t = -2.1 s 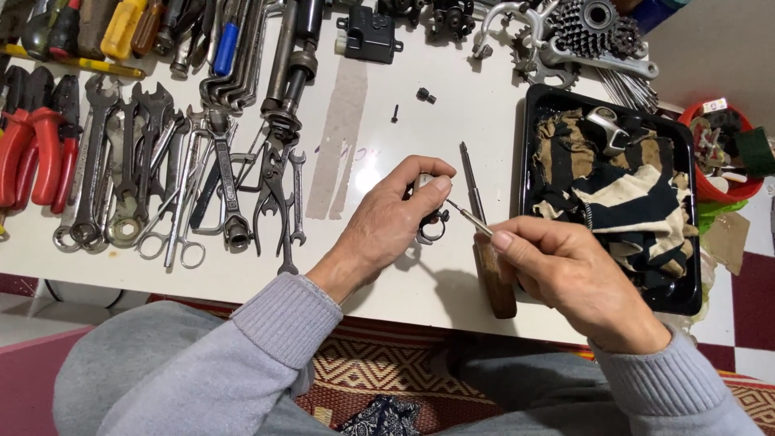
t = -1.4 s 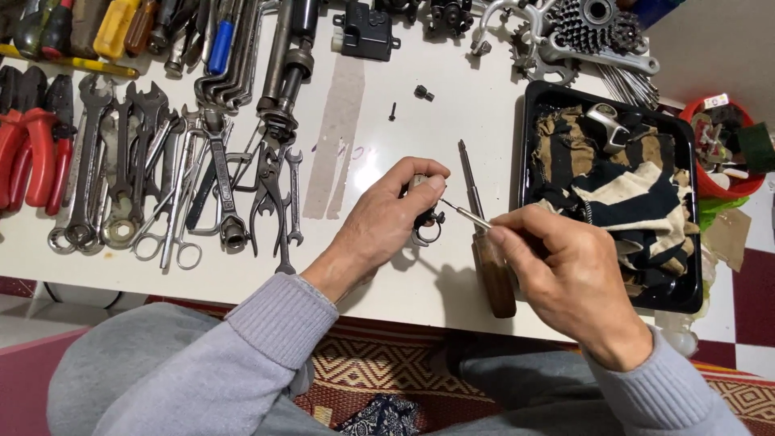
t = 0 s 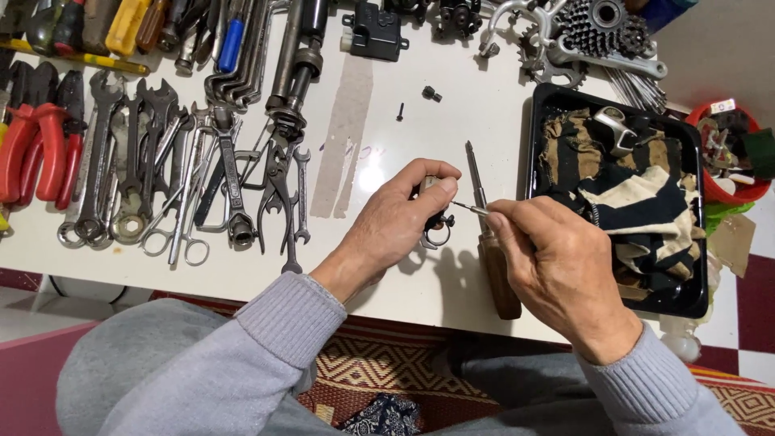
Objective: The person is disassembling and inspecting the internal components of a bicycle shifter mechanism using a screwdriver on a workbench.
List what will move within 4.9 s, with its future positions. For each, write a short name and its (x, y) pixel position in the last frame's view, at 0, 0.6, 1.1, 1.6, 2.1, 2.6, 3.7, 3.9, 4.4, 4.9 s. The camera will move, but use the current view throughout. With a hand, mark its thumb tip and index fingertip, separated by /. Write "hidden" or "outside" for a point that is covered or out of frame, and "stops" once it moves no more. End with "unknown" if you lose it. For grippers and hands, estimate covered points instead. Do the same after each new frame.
black and silver shifter body: (432, 201) (433, 206) (432, 207) (433, 210) (420, 212) (404, 209) (412, 175) (430, 183) (470, 198) (465, 195)
small screwdriver with clear yellowish handle: (481, 212) (481, 215) hidden hidden hidden hidden hidden hidden (472, 265) (472, 265)
tiny silver screw: hidden hidden (458, 203) (460, 206) (451, 193) (417, 121) (405, 105) stops
black shifter cover with metal clamp: (437, 226) (437, 230) (437, 231) (438, 234) (425, 229) (412, 222) (424, 181) (443, 190) (486, 205) (479, 201)
left hand: (452, 182)/(459, 183) (450, 185)/(457, 186) (451, 180)/(458, 184) (454, 183)/(452, 184) (432, 179)/(435, 186) (402, 172)/(408, 183) (390, 134)/(419, 135) (411, 141)/(436, 141) (460, 149)/(475, 142) (443, 153)/(464, 138)
right hand: (494, 218)/(490, 208) (495, 222)/(503, 224) (472, 217)/(467, 208) (456, 213)/(452, 213) (460, 203)/(457, 202) (438, 125)/(432, 124) (437, 230)/(430, 220) (454, 232)/(451, 221) (489, 242)/(491, 257) (476, 225)/(479, 245)

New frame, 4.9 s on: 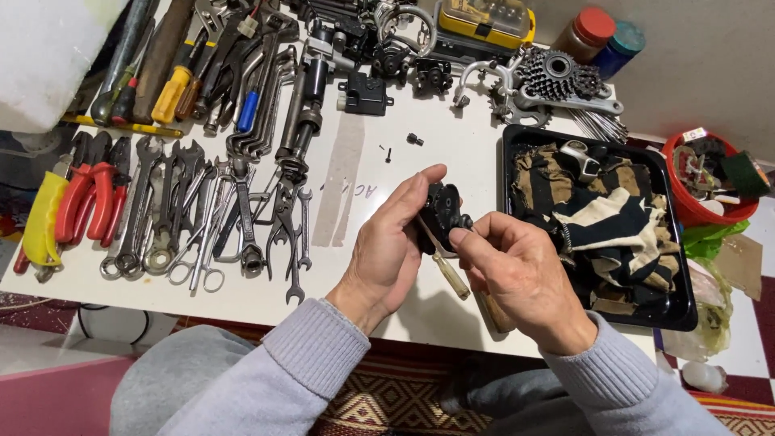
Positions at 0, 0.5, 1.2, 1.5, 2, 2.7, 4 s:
black and silver shifter body: (440, 213) (459, 214) (476, 213) (476, 210) (485, 216) (485, 217) (476, 214)
black shifter cover with metal clamp: (452, 217) (472, 217) (489, 217) (490, 215) (503, 222) (503, 223) (496, 226)
left hand: (416, 178)/(438, 168) (442, 182)/(458, 166) (465, 194)/(472, 173) (466, 188)/(473, 169) (479, 205)/(490, 185) (479, 205)/(490, 185) (485, 233)/(473, 181)
right hand: (450, 237)/(456, 255) (480, 223)/(482, 210) (497, 222)/(497, 210) (496, 218)/(496, 205) (482, 237)/(492, 190) (484, 238)/(496, 194) (496, 236)/(490, 191)

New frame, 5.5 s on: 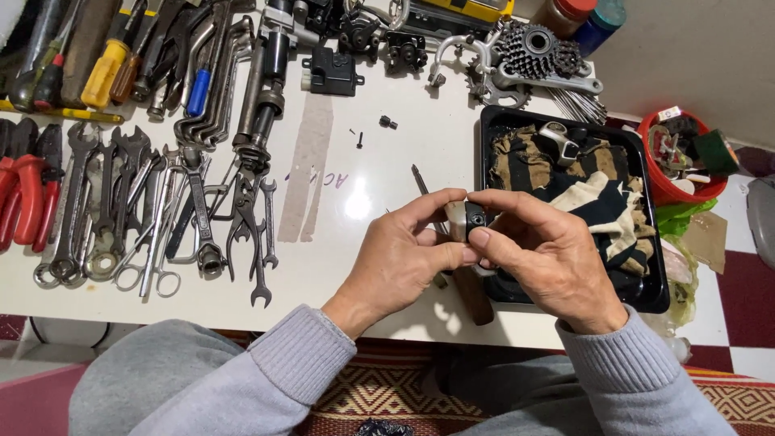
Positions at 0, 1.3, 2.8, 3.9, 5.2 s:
black and silver shifter body: (463, 222) (461, 213) (444, 214) (404, 193) (426, 212)
black shifter cover with metal clamp: (486, 224) (484, 230) (475, 216) (457, 190) hidden
round black plastic ring: hidden hidden hidden (401, 181) (431, 195)
left hand: (476, 256)/(469, 195) (468, 239)/(462, 183) (465, 254)/(455, 179) (410, 187)/(404, 163) (428, 184)/(442, 193)
right hand: (477, 236)/(468, 199) (489, 234)/(482, 223) (475, 234)/(469, 195) (470, 199)/(480, 197) (452, 213)/(447, 192)

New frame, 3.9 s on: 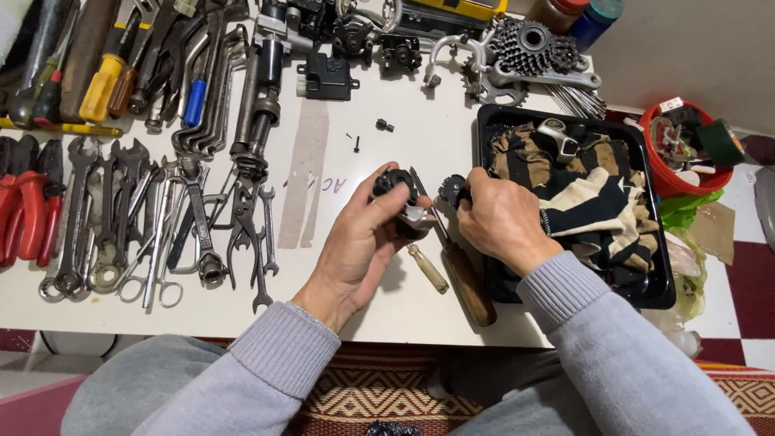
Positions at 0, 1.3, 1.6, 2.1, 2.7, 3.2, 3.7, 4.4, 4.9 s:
black and silver shifter body: (398, 196) (420, 215) (420, 217) (423, 215) (425, 213) (425, 214) (428, 211) stops
round black plastic ring: (395, 184) (425, 197) (426, 201) (428, 197) stops
left hand: (403, 190)/(398, 166) (420, 187)/(436, 195) (421, 191)/(431, 183) (422, 194)/(432, 176) (423, 192)/(431, 174) (423, 192)/(430, 177) (403, 177)/(432, 181) (402, 183)/(425, 177) (410, 186)/(423, 175)
right hand: (467, 199)/(478, 196) (446, 214)/(441, 194) (448, 214)/(440, 196) (447, 212)/(442, 185) (440, 217)/(438, 179) (439, 221)/(439, 181) (443, 217)/(439, 182) (441, 217)/(444, 194) (450, 213)/(447, 197)

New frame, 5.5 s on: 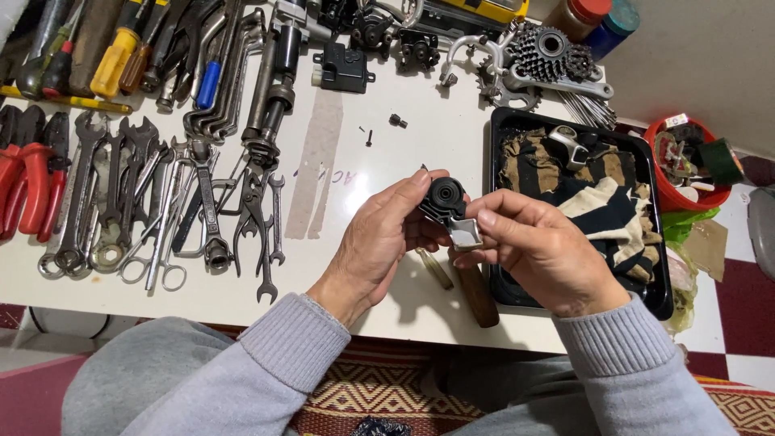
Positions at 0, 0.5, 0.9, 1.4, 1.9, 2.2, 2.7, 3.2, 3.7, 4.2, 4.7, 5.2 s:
black and silver shifter body: (446, 206) (449, 206) (449, 207) (450, 208) (453, 205) (459, 197) (467, 198) (466, 209) (458, 204) (457, 202) (452, 200) (445, 204)
left hand: (422, 174)/(446, 176) (424, 178)/(448, 171) (425, 177)/(449, 170) (428, 177)/(452, 170) (434, 175)/(452, 167) (439, 180)/(452, 157) (447, 192)/(464, 170) (445, 192)/(446, 196) (440, 178)/(439, 206) (440, 176)/(436, 207) (432, 171)/(445, 193) (421, 184)/(435, 176)
right hand: (478, 211)/(461, 211) (474, 237)/(468, 213) (479, 235)/(472, 205) (473, 234)/(465, 202) (471, 234)/(463, 200) (476, 253)/(472, 187) (495, 206)/(473, 184) (494, 205)/(471, 205) (487, 197)/(457, 198) (488, 196)/(455, 199) (476, 200)/(460, 189) (448, 223)/(454, 183)

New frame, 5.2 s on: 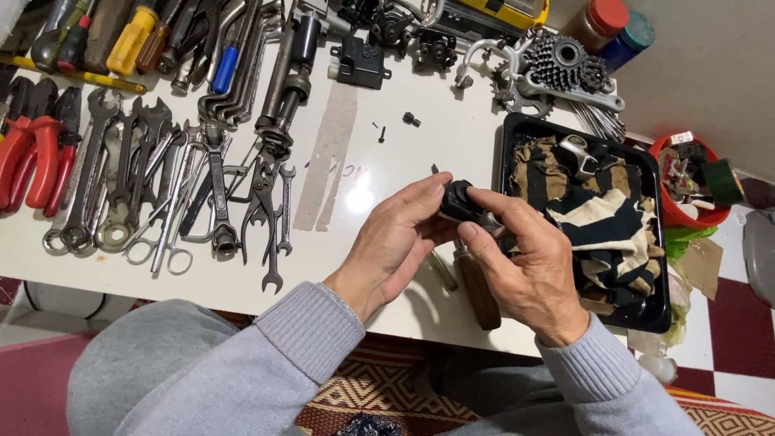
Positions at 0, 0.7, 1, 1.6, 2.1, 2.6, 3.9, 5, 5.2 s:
black and silver shifter body: (460, 206) (469, 207) (465, 208) (459, 205) (442, 201) (433, 208) stops
round black plastic ring: (460, 191) (473, 192) (484, 181) (491, 166) (470, 165) (480, 127) stops
curved black plastic housing insert: hidden (488, 202) (492, 201) (502, 192) (487, 187) (464, 179) (468, 157) stops
small coil spring: hidden hidden hidden (462, 191) (450, 187) (444, 195) (453, 192) (454, 186) (455, 184)
left hand: (439, 184)/(450, 177) (449, 185)/(464, 176) (448, 186)/(466, 175) (441, 184)/(460, 173) (424, 181)/(446, 174) (417, 190)/(438, 181) stops
right hand: (463, 225)/(472, 186) (476, 244)/(489, 176) (493, 234)/(512, 170) (498, 229)/(510, 164) (499, 187)/(491, 176) (482, 170)/(477, 176) (451, 209)/(447, 186) (458, 190)/(461, 179) (479, 163)/(476, 156)

